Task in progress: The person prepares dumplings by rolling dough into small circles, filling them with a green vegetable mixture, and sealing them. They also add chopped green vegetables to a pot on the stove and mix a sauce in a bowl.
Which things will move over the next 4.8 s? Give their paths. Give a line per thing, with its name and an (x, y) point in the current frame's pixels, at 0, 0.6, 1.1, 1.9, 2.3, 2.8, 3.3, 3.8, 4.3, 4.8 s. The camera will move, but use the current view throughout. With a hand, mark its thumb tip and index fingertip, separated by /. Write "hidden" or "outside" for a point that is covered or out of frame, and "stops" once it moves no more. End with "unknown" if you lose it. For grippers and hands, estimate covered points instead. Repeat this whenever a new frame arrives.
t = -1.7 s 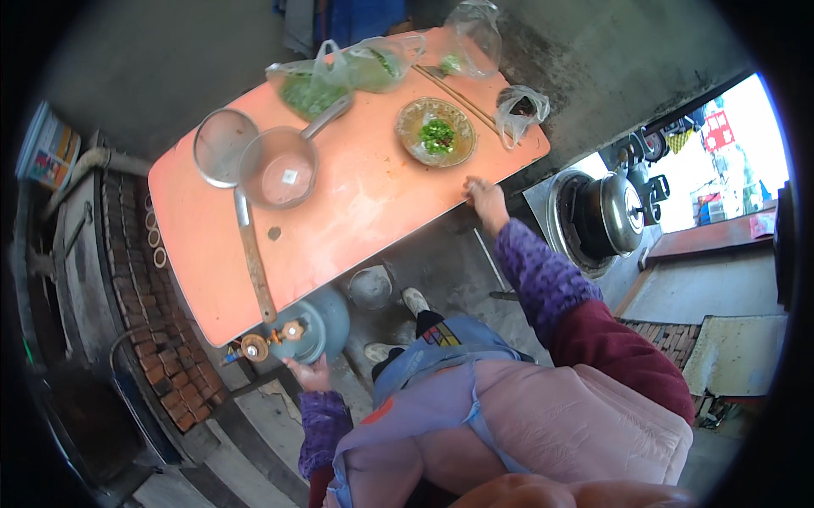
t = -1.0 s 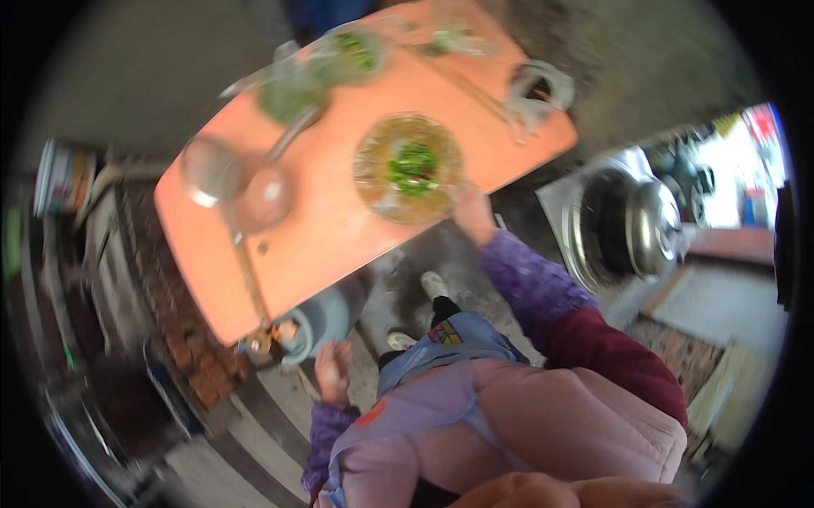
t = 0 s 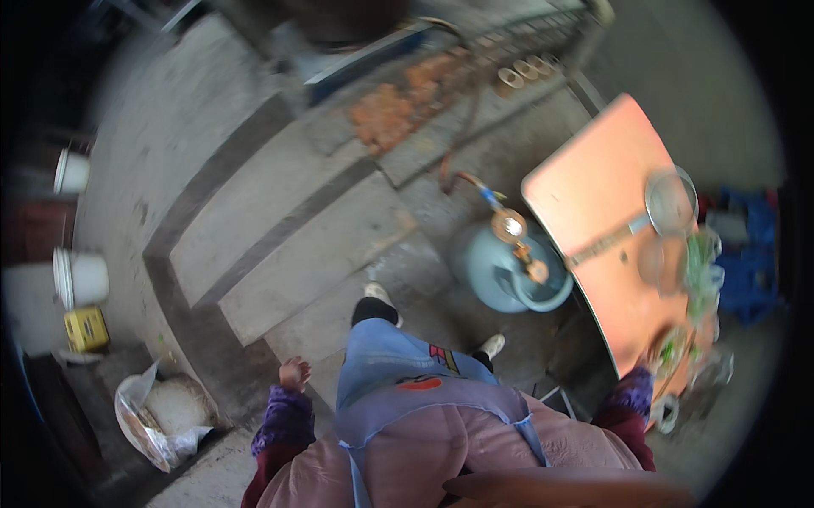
left hand: (299, 355)/(301, 357) (122, 158)/(142, 131) unknown
right hand: (667, 337)/(666, 337) (181, 56)/(161, 89) (85, 52)/(99, 49) unknown

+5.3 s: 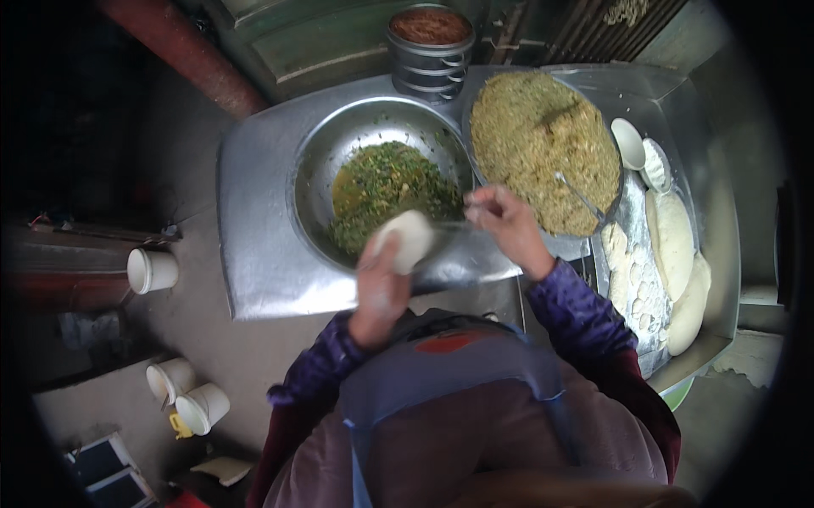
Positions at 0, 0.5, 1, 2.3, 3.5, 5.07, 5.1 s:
small metal steamer basket with brown lining: (430, 32) (438, 36) (259, 106) (261, 230) stops
round dough wrapper / dumpling: (404, 241) (313, 263) (338, 253) (384, 273) (381, 228) (400, 223) (400, 223)
metal filling spoon: (452, 225) (448, 223) (448, 223) hidden (423, 231) (444, 236) (444, 236)
left hand: (394, 235)/(402, 218) (299, 253)/(317, 245) (331, 244)/(348, 235) (384, 269)/(392, 265) (369, 207)/(380, 200) (394, 212)/(407, 190) (394, 213)/(408, 190)
right hand: (471, 211)/(475, 199) (470, 51)/(475, 56) (313, 86)/(330, 73) (459, 226)/(453, 220) (448, 275)/(440, 243) (411, 209)/(406, 200) (410, 210)/(405, 201)

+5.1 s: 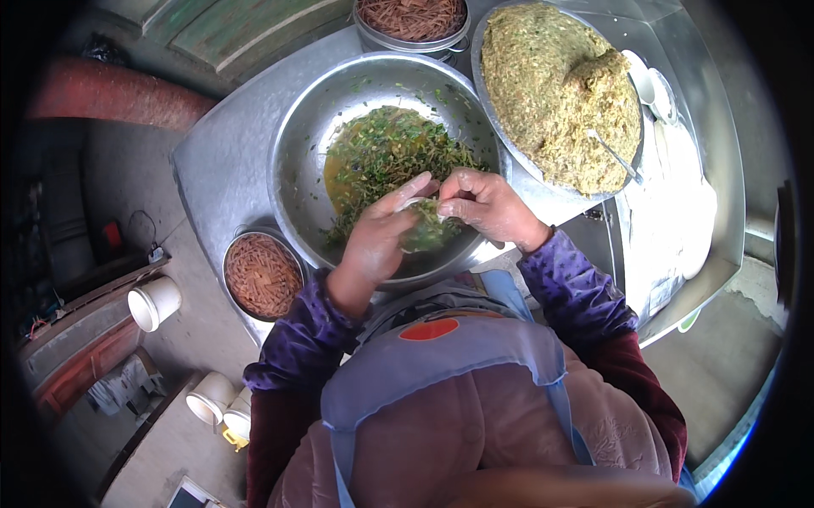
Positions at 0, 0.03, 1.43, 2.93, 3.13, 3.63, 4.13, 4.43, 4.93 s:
round dough wrapper / dumpling: (427, 222) (427, 221) (418, 224) (440, 190) (424, 183) (420, 196) (421, 206) (425, 210) (428, 224)
left hand: (418, 212)/(423, 176) (419, 212)/(425, 176) (403, 223)/(420, 178) (436, 231)/(408, 164) (414, 192)/(419, 180) (412, 200)/(413, 176) (413, 201)/(419, 180) (414, 208)/(420, 176) (415, 217)/(419, 183)
right hand: (440, 206)/(430, 194) (439, 207)/(429, 196) (431, 215)/(431, 211) (473, 209)/(479, 203) (442, 213)/(446, 192) (431, 205)/(432, 195) (435, 204)/(427, 191) (440, 206)/(436, 194) (434, 217)/(437, 208)

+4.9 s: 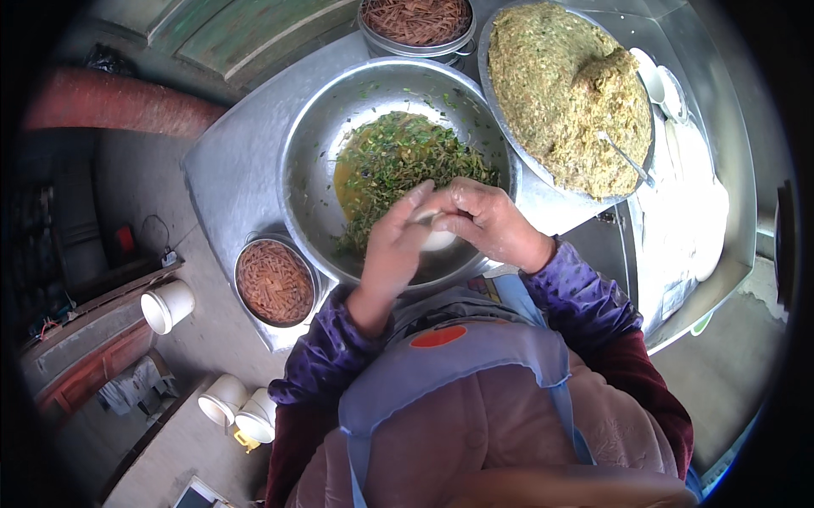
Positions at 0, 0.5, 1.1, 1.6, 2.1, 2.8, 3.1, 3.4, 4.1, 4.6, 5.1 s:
round dough wrapper / dumpling: (435, 232) (426, 233) (401, 235) (331, 292) (273, 284) stops
round dough wrapper / dumpling: hidden hidden hidden hidden hidden (661, 251) (651, 283) (649, 284) (645, 285) (643, 286) (567, 266)
left hand: (424, 224)/(428, 190) (420, 226)/(425, 195) (335, 215)/(398, 198) (262, 298)/(309, 260) (253, 331)/(267, 301) (592, 255)/(586, 249) (615, 252)/(610, 247) (628, 255)/(623, 254) (627, 256)/(623, 253) (605, 271)/(602, 265) (563, 262)/(569, 243)
right hand: (443, 225)/(446, 215) (435, 231)/(427, 221) (410, 242)/(401, 233) (319, 311)/(307, 305) (305, 304)/(303, 296) (665, 251)/(667, 251) (661, 287)/(663, 288) (647, 264)/(665, 257) (644, 264)/(660, 261) (645, 292)/(649, 286) (587, 268)/(583, 256)

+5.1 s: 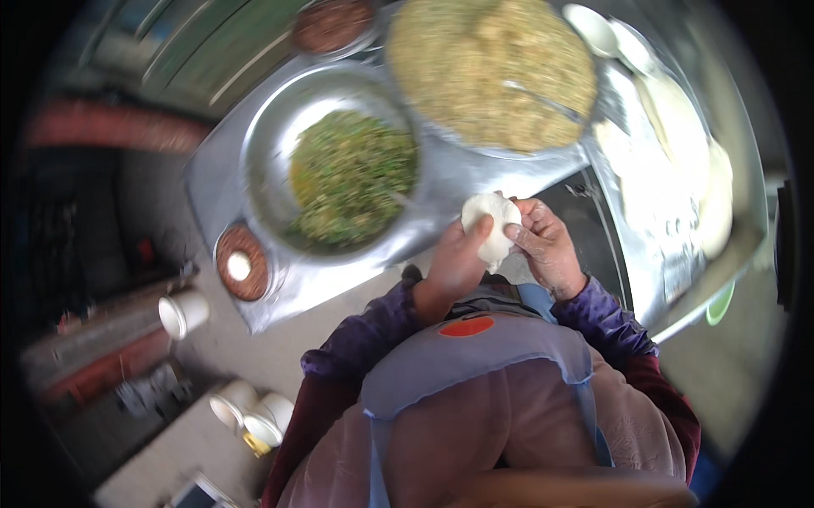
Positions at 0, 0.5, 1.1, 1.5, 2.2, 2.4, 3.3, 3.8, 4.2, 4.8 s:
round dough wrapper / dumpling: (491, 225) (324, 243) (348, 247) (338, 220) (339, 203) (343, 208) (358, 217) (360, 206) (357, 211) (345, 196)
metal filling spoon: (398, 198) (393, 185) (367, 225) (355, 218) hidden hidden hidden hidden hidden hidden
left hand: (482, 221)/(496, 203) (321, 247)/(326, 229) (343, 243)/(353, 238) (320, 209)/(335, 192) (327, 192)/(334, 173) (337, 199)/(342, 181) (356, 210)/(367, 181) (344, 203)/(360, 181) (355, 206)/(363, 180) (340, 200)/(352, 187)
right hand: (512, 225)/(509, 212) (420, 192)/(416, 186) (383, 227)/(377, 222) (393, 247)/(370, 223) (362, 189)/(359, 185) (359, 194)/(355, 189) (366, 200)/(364, 199) (372, 193)/(375, 191) (365, 197)/(364, 194) (356, 188)/(357, 184)

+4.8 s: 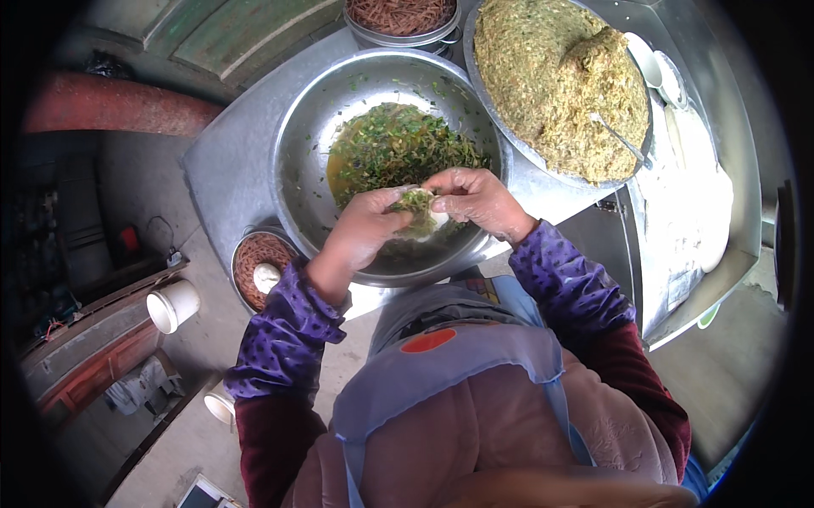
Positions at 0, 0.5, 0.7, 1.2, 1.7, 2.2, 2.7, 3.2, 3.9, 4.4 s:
left hand: (414, 216)/(424, 200) (407, 214)/(409, 177) (401, 226)/(407, 176) (424, 214)/(424, 177) (406, 201)/(415, 181) (418, 216)/(423, 189) (421, 214)/(429, 183) (417, 206)/(415, 171) (418, 205)/(421, 182) (357, 195)/(415, 176)
right hand: (437, 205)/(434, 199) (427, 209)/(425, 204) (435, 212)/(433, 204) (456, 215)/(464, 203) (438, 214)/(440, 200) (436, 212)/(437, 202) (440, 217)/(438, 205) (435, 210)/(434, 196) (432, 213)/(434, 201) (430, 218)/(425, 202)

